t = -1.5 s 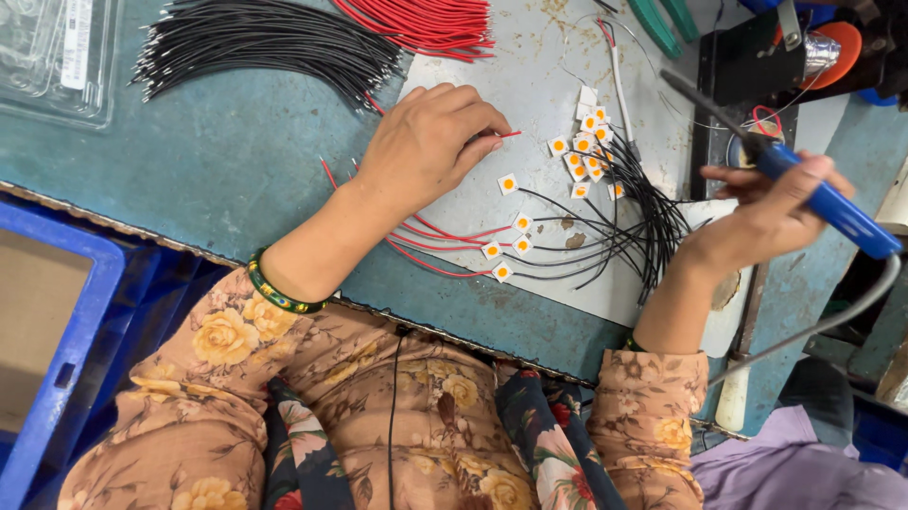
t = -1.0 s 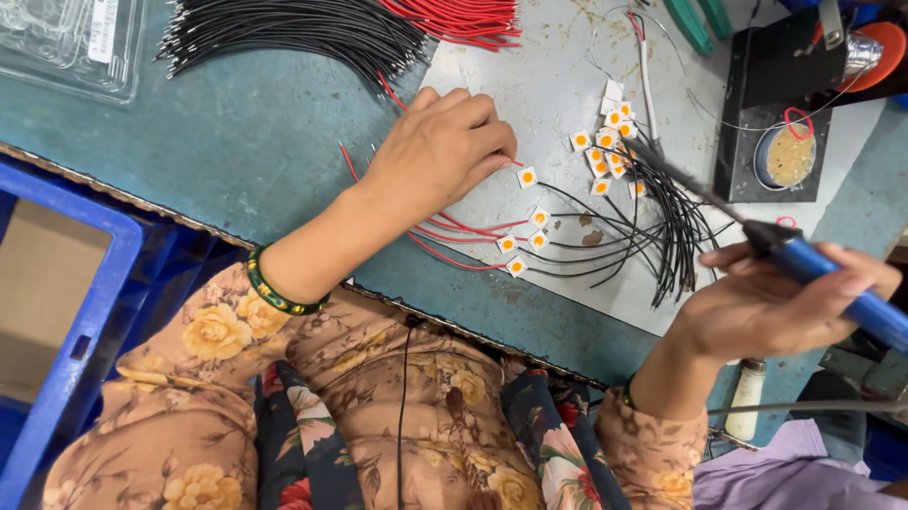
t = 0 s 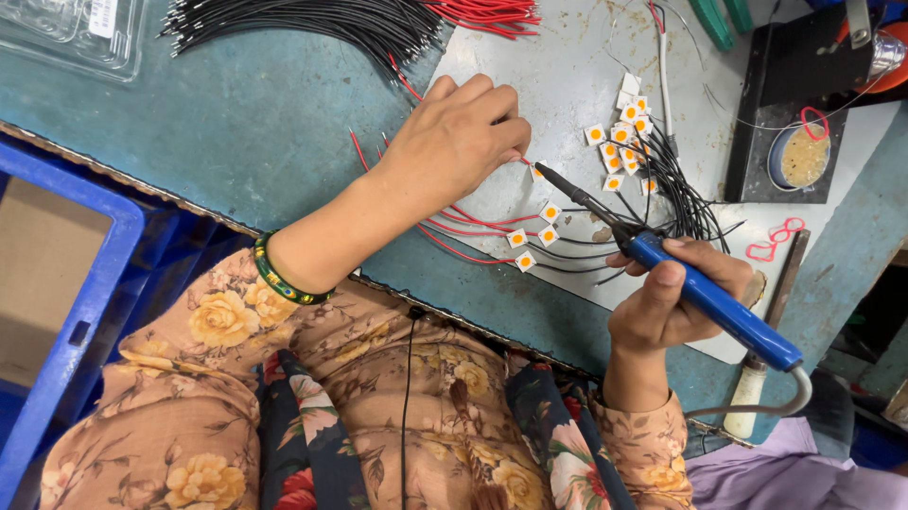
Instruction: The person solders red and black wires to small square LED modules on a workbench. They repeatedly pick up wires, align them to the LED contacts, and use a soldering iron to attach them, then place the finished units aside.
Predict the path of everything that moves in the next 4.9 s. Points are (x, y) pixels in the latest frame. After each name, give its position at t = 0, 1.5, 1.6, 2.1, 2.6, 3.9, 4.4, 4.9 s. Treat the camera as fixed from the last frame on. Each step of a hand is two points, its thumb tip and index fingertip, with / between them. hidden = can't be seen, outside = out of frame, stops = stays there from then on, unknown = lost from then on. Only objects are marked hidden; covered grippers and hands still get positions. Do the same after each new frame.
blue soldering iron: (660, 259) (646, 260) (663, 260) (641, 254) (622, 256) (774, 284) (782, 297) (802, 333)
single red wire: (454, 127) (456, 127) (455, 126) (453, 127) (453, 128) (439, 142) (443, 155) hidden
bunch of LED modules with red and black wires: (524, 241) (524, 241) (524, 241) (524, 241) (524, 241) (524, 241) (533, 204) (539, 175)
left hand: (516, 162)/(513, 149) (507, 152)/(510, 148) (506, 152)/(510, 147) (504, 151)/(508, 146) (505, 151)/(508, 147) (511, 174)/(502, 163) (467, 214)/(477, 179) (484, 172)/(480, 151)
right hand: (672, 272)/(688, 251) (652, 267)/(680, 249) (668, 273)/(696, 252) (644, 262)/(671, 243) (620, 257)/(648, 243) (831, 319)/(806, 289) (834, 337)/(801, 304) (830, 374)/(809, 338)

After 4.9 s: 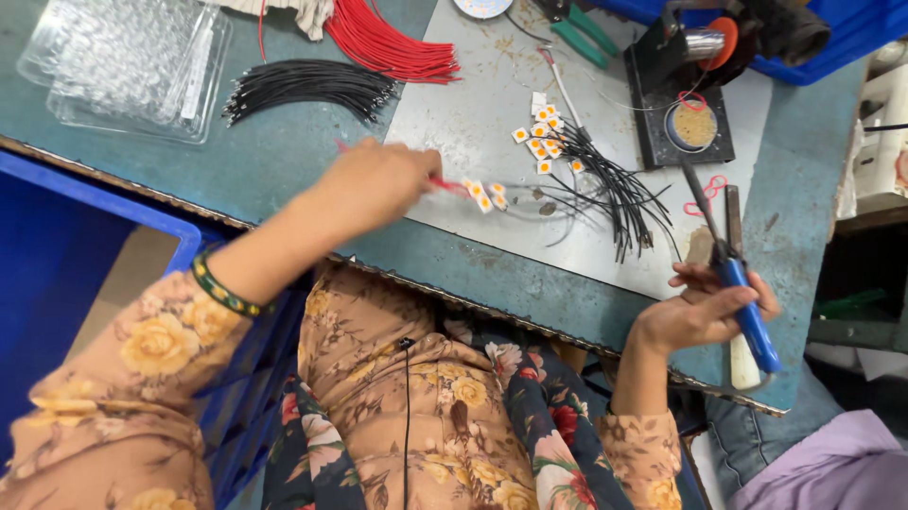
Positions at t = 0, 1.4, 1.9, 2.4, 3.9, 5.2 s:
blue soldering iron: (729, 271) (705, 238) (702, 229) (703, 236) (713, 246) (705, 244)
bunch of LED modules with red and black wires: (482, 195) outside outside outside stops
bunch of LED modules with black wires: (589, 171) (589, 171) (589, 171) (589, 158) (551, 208) (534, 203)
right hand: (757, 295)/(743, 277) (729, 256)/(722, 252) (727, 244)/(721, 238) (730, 255)/(721, 245) (743, 267)/(729, 254) (733, 258)/(725, 247)

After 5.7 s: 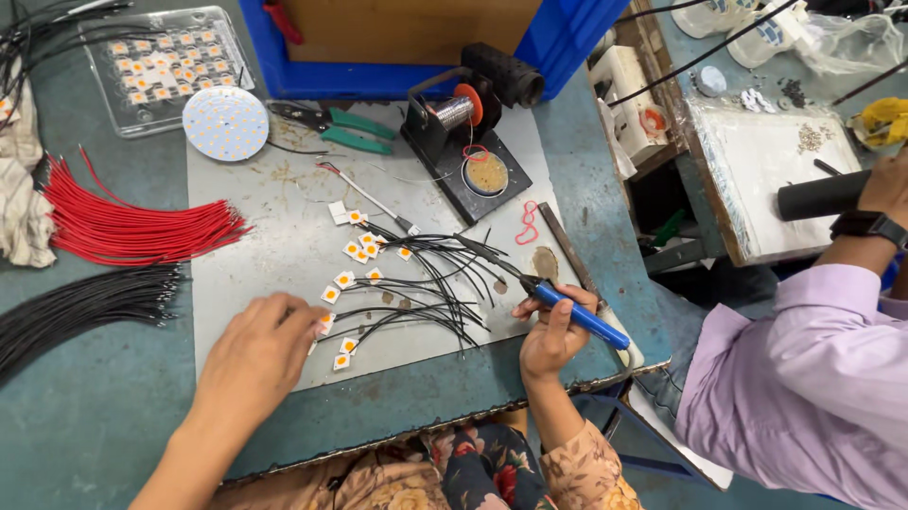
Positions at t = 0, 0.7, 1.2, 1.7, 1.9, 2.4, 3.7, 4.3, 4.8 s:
square LED module with black wire: (342, 363) (342, 363) (342, 363) (342, 363) (342, 363) (342, 363) (334, 375) stops
square LED module with black wire: (375, 276) (375, 276) (322, 297) (314, 296) (316, 285) (309, 271) stops
left hand: (314, 331)/(320, 311) (314, 313)/(322, 286) (312, 304)/(309, 297) (312, 313)/(308, 296) (306, 296)/(304, 286) (293, 334)/(287, 324) (334, 396)/(323, 383) (99, 352)/(81, 339) (185, 250)/(156, 223)

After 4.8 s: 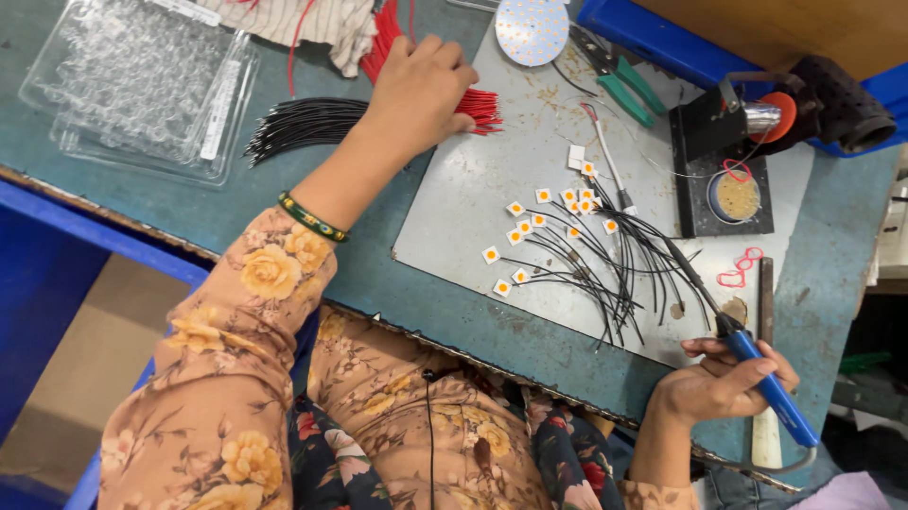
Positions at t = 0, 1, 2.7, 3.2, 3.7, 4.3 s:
small bunch of red wires: (433, 92) hidden (429, 60) hidden hidden (420, 61)

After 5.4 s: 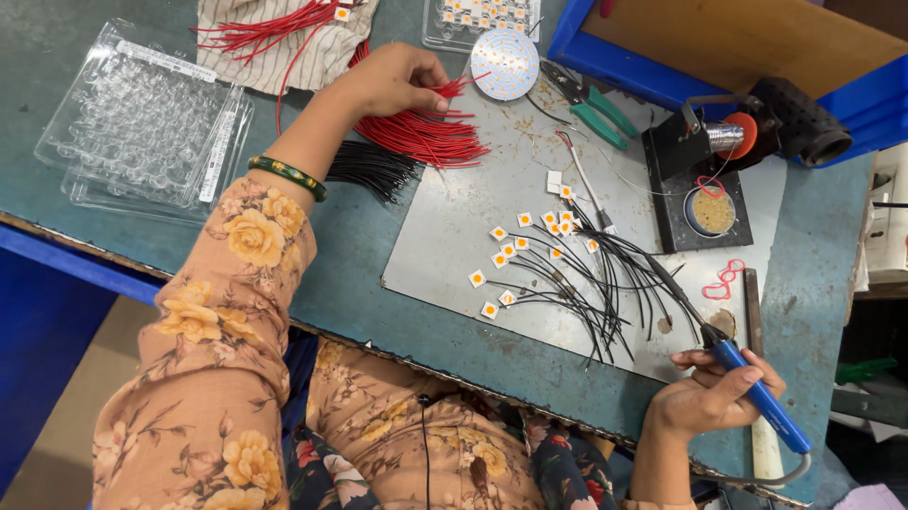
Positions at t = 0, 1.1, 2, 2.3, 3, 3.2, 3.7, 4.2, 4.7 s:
blue soldering iron: (726, 353) (732, 351) (756, 368) (736, 376) (655, 366) (614, 363) (587, 356) (584, 353) (568, 350)
small bunch of red wires: (404, 85) (410, 94) (385, 252) (377, 263) stops
single red wire: hidden hidden (422, 244) (418, 232) (406, 325) stops
left hand: (444, 107)/(443, 89) (418, 111)/(427, 118) (441, 252)/(437, 240) (445, 238)/(440, 230) (459, 340)/(452, 332) (458, 332)/(455, 323) stops
right hand: (761, 377)/(744, 359) (769, 372)/(750, 356) (796, 398)/(768, 370) (786, 402)/(757, 374) (696, 374)/(681, 358) (641, 377)/(651, 358) (604, 375)/(627, 355) (599, 372)/(624, 352) (579, 365)/(606, 347)

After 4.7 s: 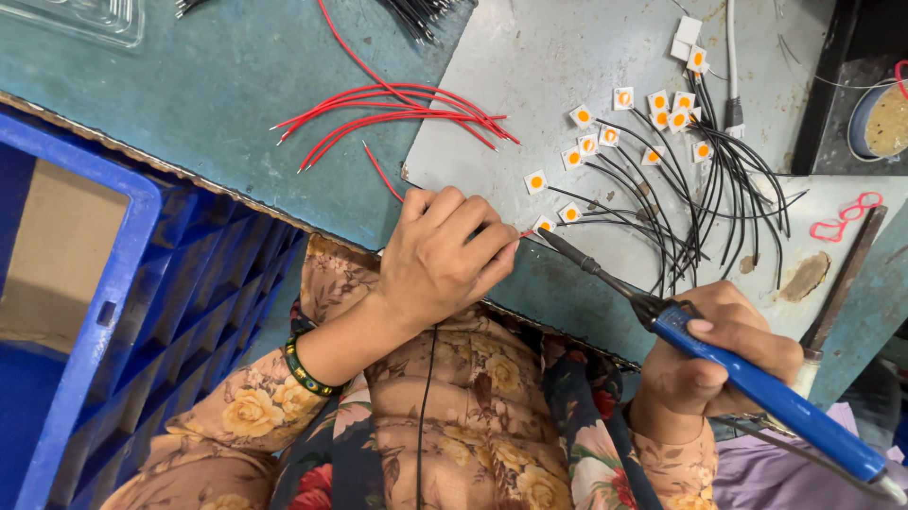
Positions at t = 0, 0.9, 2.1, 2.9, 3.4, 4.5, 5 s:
blue soldering iron: (678, 327) (658, 328) (684, 328) (662, 321) (645, 317) (826, 324) (819, 344)
right hand: (709, 373)/(726, 330) (675, 363)/(701, 327) (717, 366)/(731, 333) (694, 356)/(713, 326) (656, 344)/(681, 317) (853, 373)/(847, 336) (836, 384)/(833, 354)

